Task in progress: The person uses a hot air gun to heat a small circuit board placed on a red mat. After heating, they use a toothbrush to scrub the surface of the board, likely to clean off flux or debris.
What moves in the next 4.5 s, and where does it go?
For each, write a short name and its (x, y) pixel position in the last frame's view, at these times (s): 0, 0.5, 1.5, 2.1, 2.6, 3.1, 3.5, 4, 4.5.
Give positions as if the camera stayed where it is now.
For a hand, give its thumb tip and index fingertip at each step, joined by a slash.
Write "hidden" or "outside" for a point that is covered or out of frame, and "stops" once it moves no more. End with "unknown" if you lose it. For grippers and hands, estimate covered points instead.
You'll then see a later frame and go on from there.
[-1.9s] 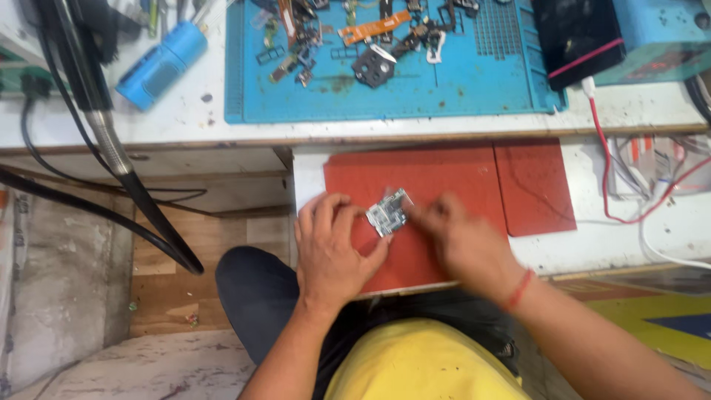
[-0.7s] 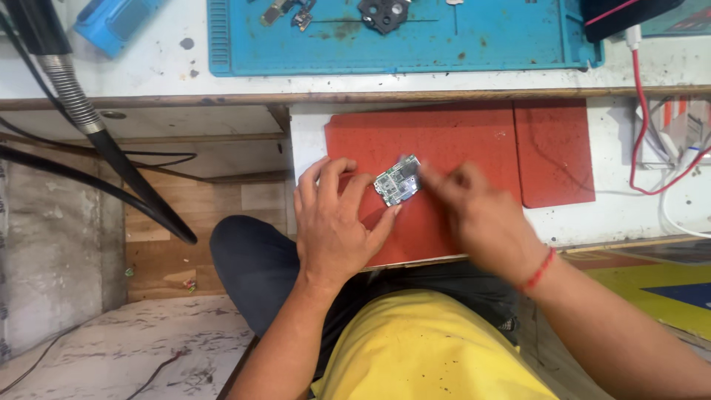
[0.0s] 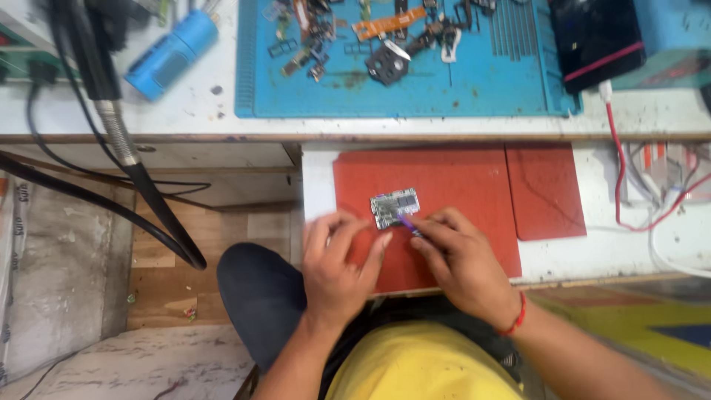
small circuit board: (394, 208) (394, 208) (386, 212) (386, 218) (383, 214) (378, 210) (385, 213) (382, 211) (376, 217)
purple toothbrush: (420, 234) (371, 272) (352, 253) (361, 259) (361, 255) (355, 250) (362, 255) (349, 236) (346, 251)
left hand: (386, 241)/(366, 219) (368, 250)/(387, 277) (354, 265)/(361, 236) (356, 284)/(361, 255) (349, 280)/(351, 250) (366, 278)/(365, 251) (363, 268)/(361, 241) (360, 270)/(358, 240) (352, 284)/(353, 249)
right hand: (418, 243)/(405, 214) (401, 268)/(399, 204) (406, 228)/(396, 191) (406, 233)/(391, 203) (399, 227)/(389, 197) (398, 221)/(388, 195) (407, 222)/(393, 195) (407, 214)/(395, 192) (402, 218)/(388, 198)

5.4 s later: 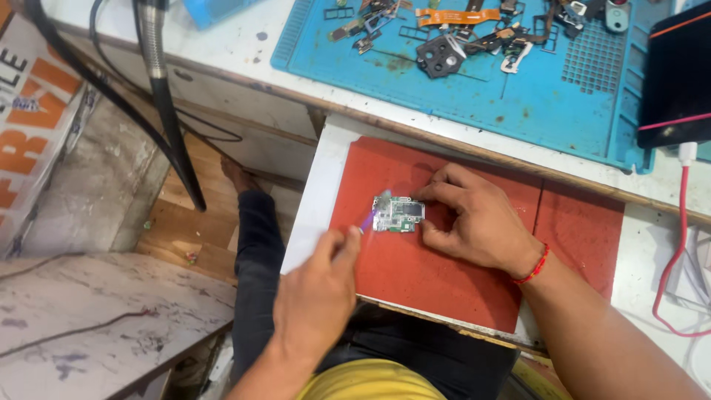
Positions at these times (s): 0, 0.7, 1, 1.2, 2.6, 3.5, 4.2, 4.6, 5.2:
small circuit board: (399, 214) (399, 226) (401, 223) (400, 226) (399, 225) (401, 236) (396, 234) (396, 234) (400, 230)
purple toothbrush: (354, 236) (362, 252) (350, 238) (359, 261) (350, 249) (365, 271) (356, 273) (361, 278) (349, 255)
left hand: (347, 275)/(361, 241) (349, 276)/(361, 246) (346, 277)/(361, 247) (343, 279)/(358, 248) (340, 285)/(361, 253) (345, 283)/(361, 249) (331, 287)/(352, 249) (347, 294)/(362, 261) (345, 284)/(359, 262)
right hand: (423, 227)/(416, 200) (412, 248)/(409, 210) (414, 247)/(409, 209) (416, 246)/(407, 208) (415, 246)/(408, 209) (415, 254)/(410, 217) stops

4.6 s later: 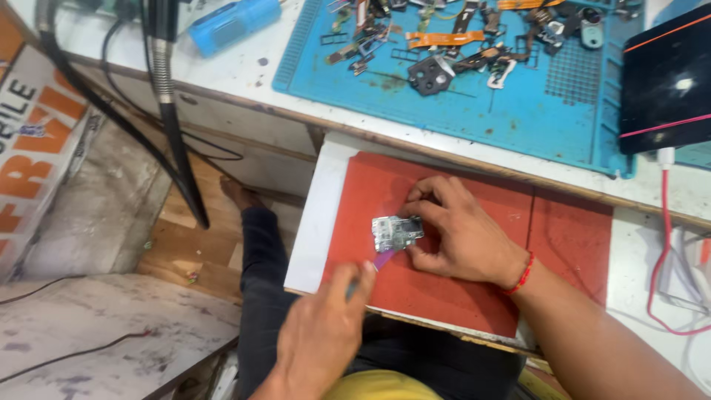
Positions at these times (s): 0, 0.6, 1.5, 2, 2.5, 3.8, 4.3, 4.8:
purple toothbrush: (363, 276) (351, 254) (361, 270) (362, 268) (361, 264) (351, 255) (377, 266) (368, 254)
left hand: (350, 292)/(364, 259) (347, 282)/(361, 261) (346, 282)/(358, 256) (348, 283)/(358, 261) (349, 280)/(358, 260) (336, 272)/(348, 248) (353, 280)/(368, 257) (357, 274)/(366, 247)

